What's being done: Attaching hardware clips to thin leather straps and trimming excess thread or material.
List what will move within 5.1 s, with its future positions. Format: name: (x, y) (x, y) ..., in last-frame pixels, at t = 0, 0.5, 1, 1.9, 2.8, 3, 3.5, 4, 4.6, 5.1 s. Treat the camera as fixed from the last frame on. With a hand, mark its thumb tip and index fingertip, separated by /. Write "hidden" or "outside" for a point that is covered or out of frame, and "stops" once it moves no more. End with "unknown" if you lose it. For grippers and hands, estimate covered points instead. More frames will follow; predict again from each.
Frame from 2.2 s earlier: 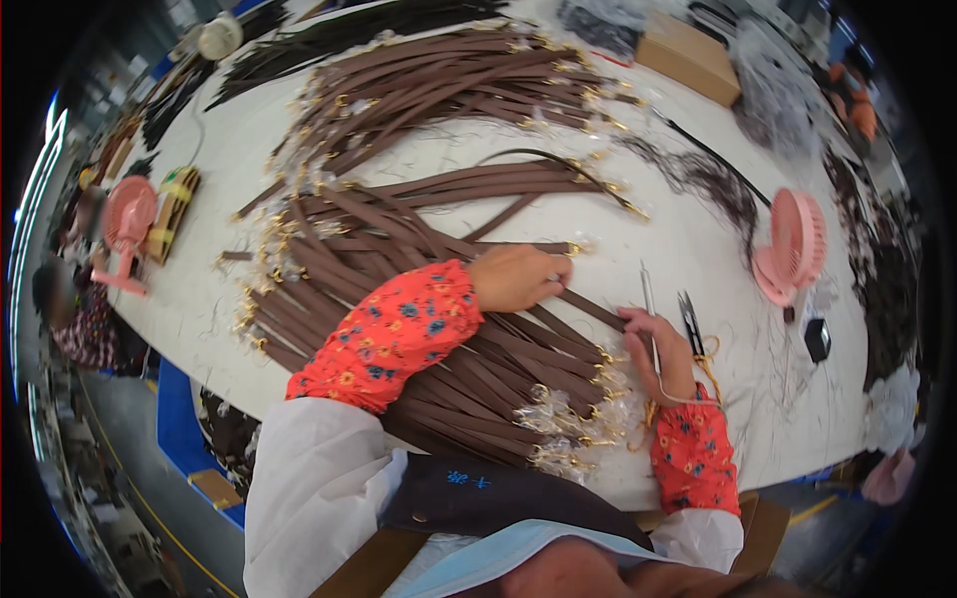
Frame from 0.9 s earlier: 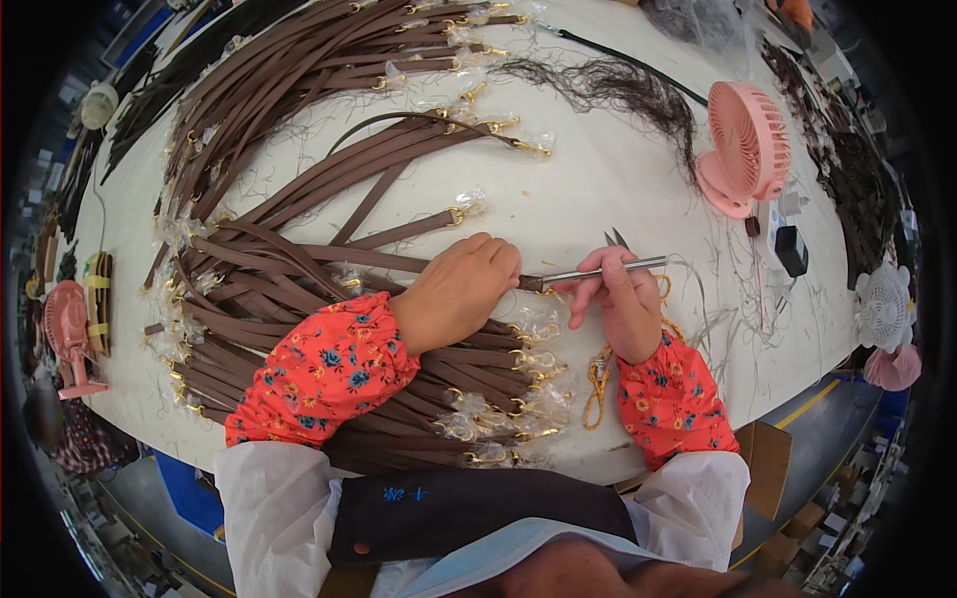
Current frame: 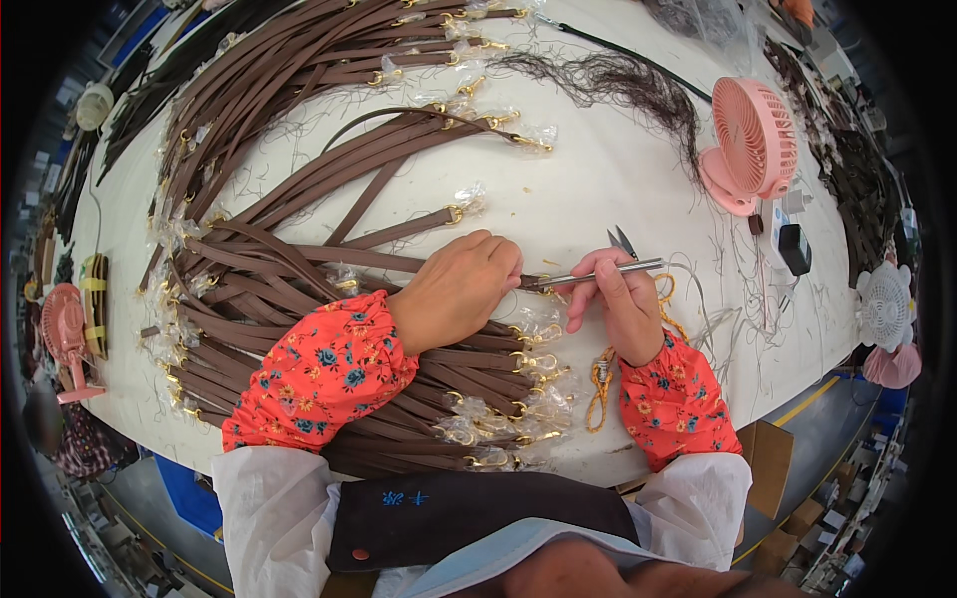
silver corded thread-burning pen: (598, 274) (599, 274) (601, 273) (604, 273) (601, 274) (601, 274) (600, 273) (610, 270) (618, 256) (610, 266)
left hand: (511, 281)/(507, 271) (510, 283)/(507, 271) (511, 281)/(505, 269) (517, 271)/(510, 266) (508, 295)/(502, 287) (508, 296)/(501, 288) (506, 301)/(499, 291) (506, 288)/(502, 273) (509, 303)/(510, 276) (507, 288)/(504, 278)

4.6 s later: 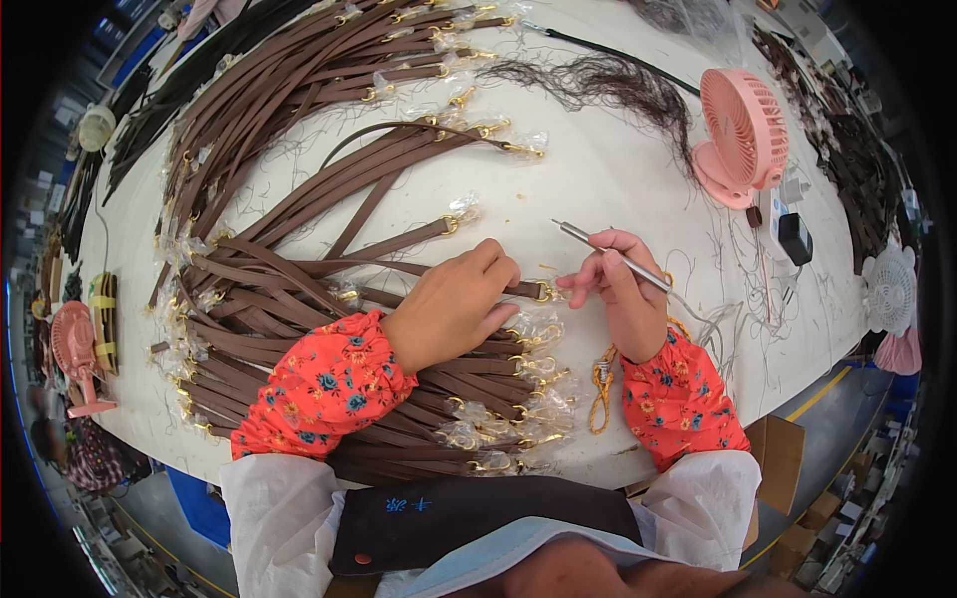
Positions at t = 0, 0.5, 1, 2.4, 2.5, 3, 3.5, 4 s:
silver corded thread-burning pen: (613, 257) (606, 267) (608, 260) (595, 274) (595, 274) (595, 274) (594, 274) hidden
left hand: (508, 309)/(507, 282) (506, 295)/(502, 285) (497, 314)/(504, 301) (511, 285)/(501, 280) (511, 286)/(502, 281) (509, 284)/(501, 280) (501, 265)/(497, 259) (501, 269)/(498, 261)
right hand: (614, 250)/(590, 240) (614, 251)/(587, 264) (616, 247)/(588, 256) (596, 260)/(570, 279) stops

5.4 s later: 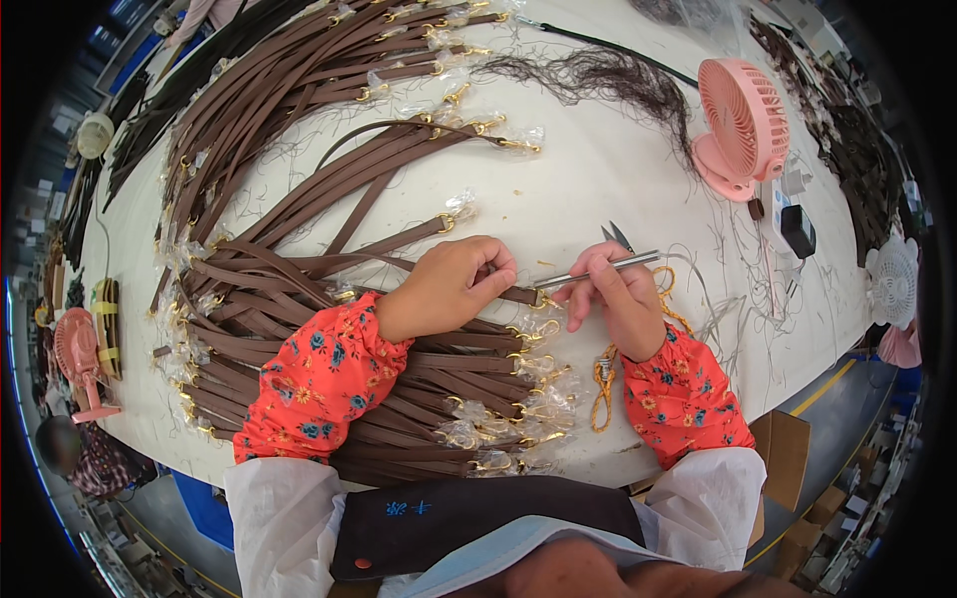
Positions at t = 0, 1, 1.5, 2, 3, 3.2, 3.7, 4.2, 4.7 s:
brown leather strap with gold clips: (389, 260) (390, 259) (390, 259) (391, 258) (508, 265) (511, 271) (503, 275) (498, 280) (507, 283)
silver corded thread-burning pen: (595, 269) (594, 271) (594, 271) (620, 265) (666, 254) (658, 243) (649, 230) (595, 278) (589, 282)
black thread snips with orange cord: (619, 241) (619, 241) (619, 241) (619, 241) (628, 231) (619, 230) (620, 224) (570, 294) (559, 292)
left hand: (513, 278)/(504, 276) (507, 275)/(500, 278) (502, 259)/(498, 265) (500, 257)/(496, 263) (500, 274)/(514, 253) (500, 281)/(522, 258) (512, 291)/(520, 267) (515, 299)/(529, 273) (514, 294)/(523, 262)

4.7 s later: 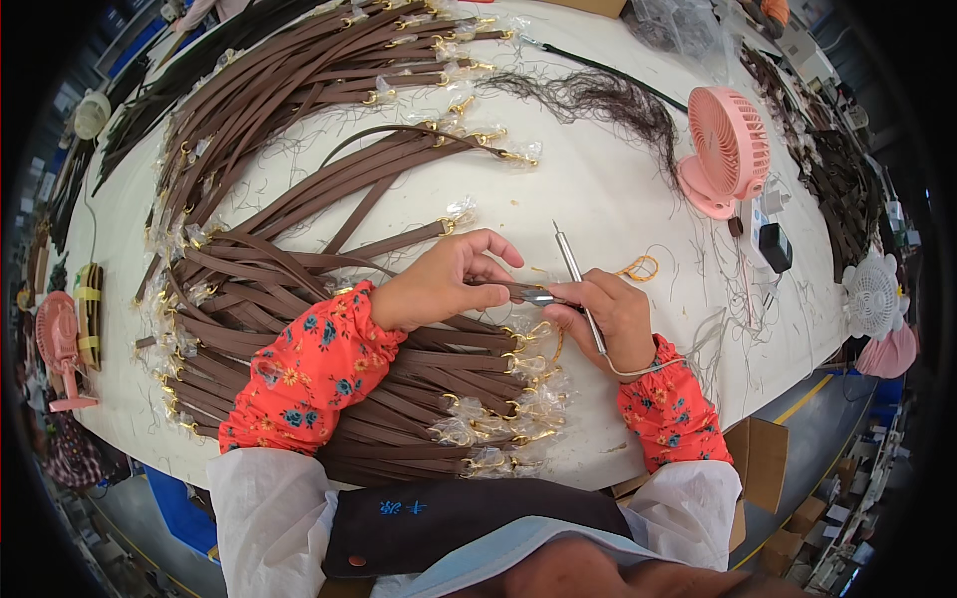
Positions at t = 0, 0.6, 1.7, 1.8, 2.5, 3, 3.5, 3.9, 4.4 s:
silver corded thread-burning pen: (579, 289) (577, 288) (580, 288) (580, 289) (583, 287) (582, 286) (581, 284) (595, 279) (578, 287)
black thread snips with orange cord: (550, 298) (548, 300) (549, 300) (549, 300) (553, 296) (552, 296) (551, 295) (566, 286) (550, 296)
left hand: (508, 298)/(516, 268) (507, 294)/(511, 258) (509, 295)/(511, 263) (509, 294)/(511, 262) (510, 295)/(512, 263) (511, 297)/(513, 265) (512, 300)/(518, 271) (506, 287)/(503, 285) (505, 291)/(505, 301)

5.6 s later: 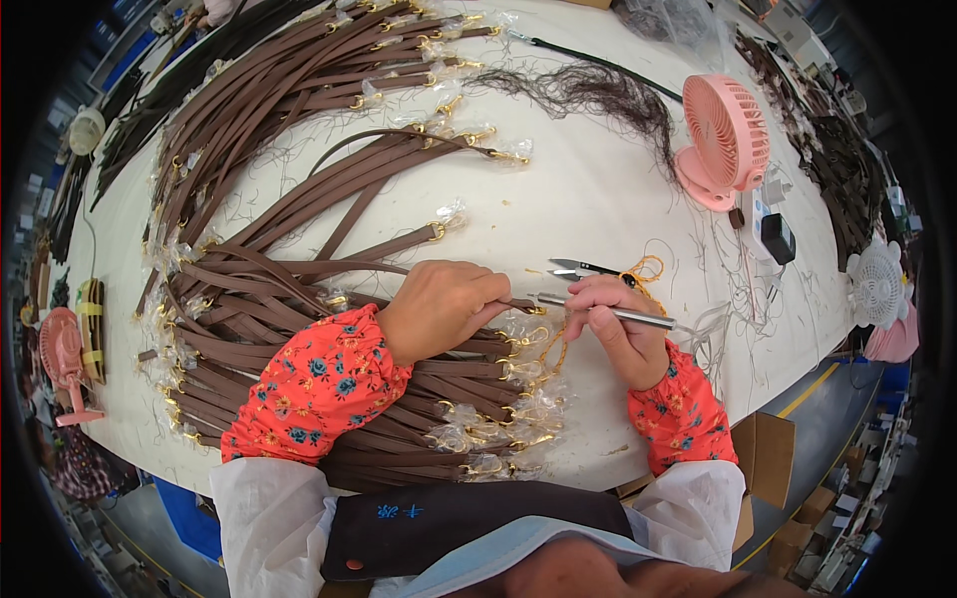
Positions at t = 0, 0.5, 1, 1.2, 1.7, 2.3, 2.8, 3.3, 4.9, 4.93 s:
brown leather strap with gold clips: (381, 268) (382, 268) (381, 267) (380, 267) (479, 373) (442, 333) hidden hidden hidden hidden
brown leather strap with gold clips: (384, 250) (384, 250) (384, 250) (384, 250) (384, 250) (442, 254) (385, 296) (379, 289) stops
silver corded thread-burning pen: (601, 309) (593, 317) (594, 317) (593, 316) (583, 294) (547, 344) (574, 321) (587, 282) stops
right hand: (596, 309)/(574, 299) (578, 324)/(562, 314) (581, 322)/(565, 314) (579, 322)/(564, 311) (573, 311)/(554, 288) (537, 368)/(521, 351) (545, 360)/(535, 324) (573, 287)/(558, 256) (581, 280)/(558, 287) (581, 280)/(557, 287)

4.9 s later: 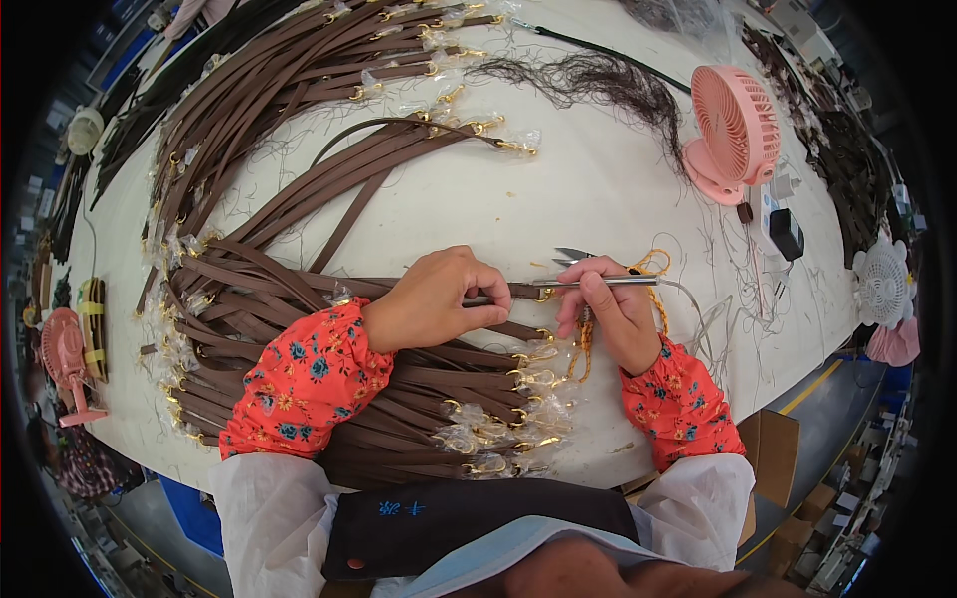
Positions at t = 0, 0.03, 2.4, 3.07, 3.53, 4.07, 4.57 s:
brown leather strap with gold clips: (377, 287) (377, 287) (381, 285) (373, 287) (374, 287) (375, 287) (427, 285)
left hand: (501, 317)/(496, 310) (501, 317)/(496, 310) (498, 293)/(495, 280) (496, 310)/(495, 305) unknown

